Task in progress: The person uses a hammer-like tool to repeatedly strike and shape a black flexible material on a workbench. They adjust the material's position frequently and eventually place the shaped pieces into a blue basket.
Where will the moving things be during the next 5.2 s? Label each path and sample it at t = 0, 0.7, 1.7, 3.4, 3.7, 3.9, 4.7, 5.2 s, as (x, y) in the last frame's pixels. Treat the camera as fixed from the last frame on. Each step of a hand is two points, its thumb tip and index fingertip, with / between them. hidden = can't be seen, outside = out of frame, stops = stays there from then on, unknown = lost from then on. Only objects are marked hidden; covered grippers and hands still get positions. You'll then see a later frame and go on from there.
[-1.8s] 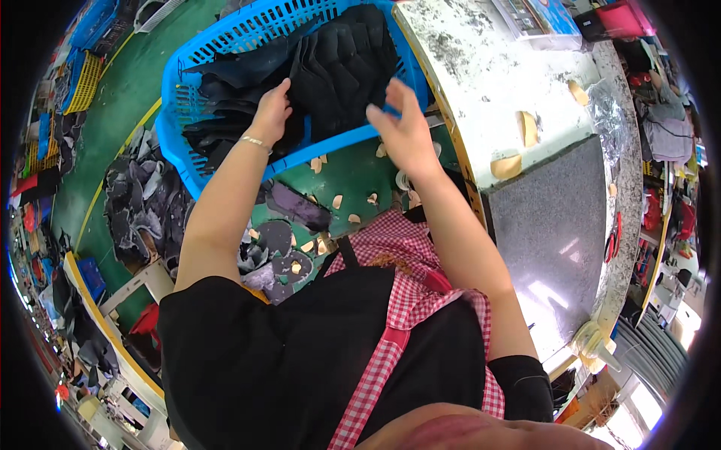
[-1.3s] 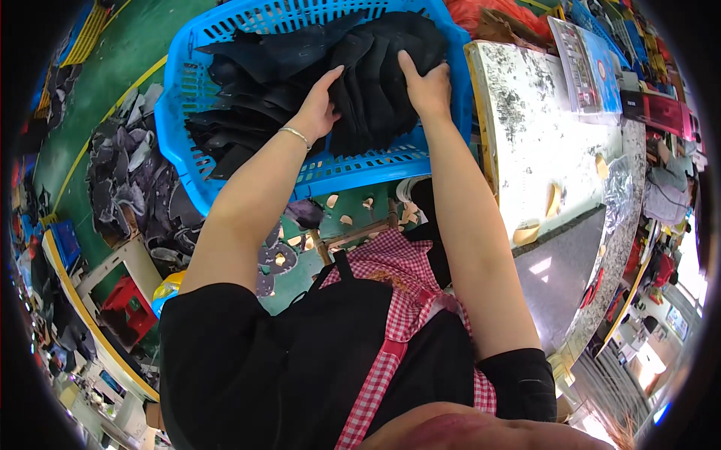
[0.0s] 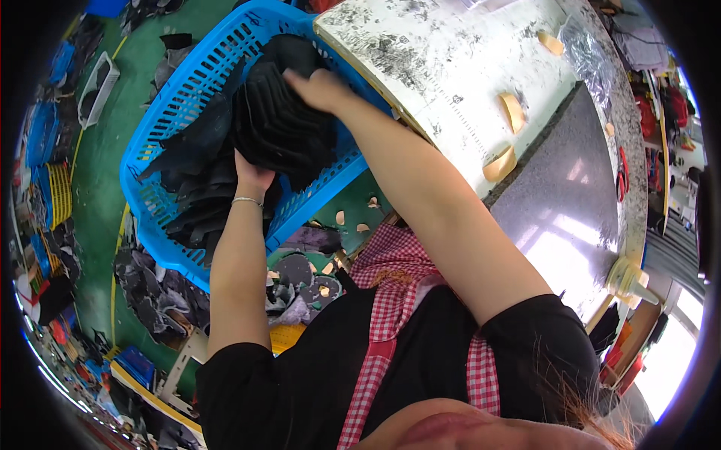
stack of rounded black fabric pieces: (284, 112) (283, 111) (458, 37) (556, 86) stops
red-handled scissors: (622, 175) (622, 175) (622, 175) (622, 175) (622, 175) (618, 162) (619, 210) (584, 325)
small grey block: hidden hidden hidden (617, 142) (596, 127) (606, 146) (616, 152) (612, 153)
tan paper scrap: (609, 129) (609, 129) (609, 129) (616, 173) (566, 328) stops
left hand: (241, 131)/(263, 118) (242, 134)/(264, 121) outside (614, 144)/(623, 131) (593, 141)/(594, 110) (607, 157)/(606, 136) (612, 151)/(619, 153) (612, 152)/(614, 150)
right hand: (286, 77)/(309, 77) (280, 99)/(307, 78) (457, 68)/(470, 24) (605, 165)/(603, 160) (598, 264)/(598, 250) (613, 172)/(626, 159) (611, 228)/(620, 215) (569, 331)/(580, 326)

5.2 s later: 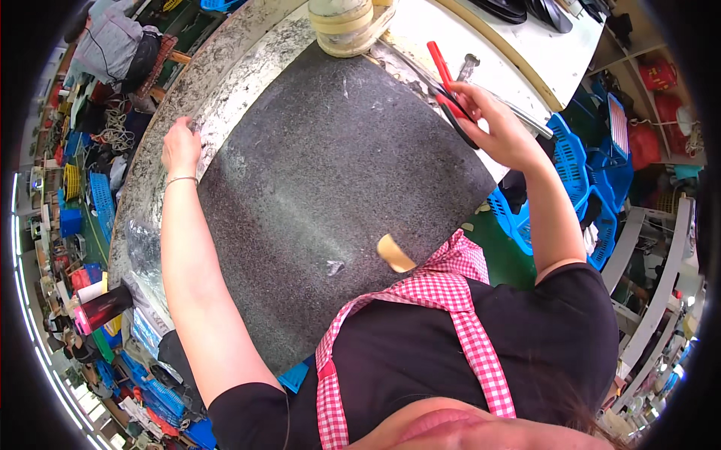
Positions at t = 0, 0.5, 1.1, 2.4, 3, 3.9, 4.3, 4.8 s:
stack of pointed black fabric pieces: hidden hidden hidden (295, 431) (297, 415) (286, 412) (269, 411) (228, 439)
red-handled scissors: (442, 90) (428, 69) (402, 48) stops
small grey block: (193, 125) (227, 113) (404, 70) hidden hidden hidden hidden hidden
metal hammer: (501, 99) (501, 99) (525, 93) hidden hidden hidden hidden hidden
left hand: (190, 131)/(189, 122) (232, 113)/(232, 98) (384, 68)/(410, 54) (326, 392)/(318, 391) (325, 417)/(329, 408) (312, 434)/(306, 406) (292, 441)/(282, 412) (274, 441)/(257, 431)
right hand: (459, 120)/(451, 86) (443, 83)/(440, 67) (502, 93)/(501, 74) (328, 353)/(305, 370) (280, 395)/(268, 399) (283, 392)/(276, 393) (278, 390)/(282, 385) (206, 421)/(211, 416)

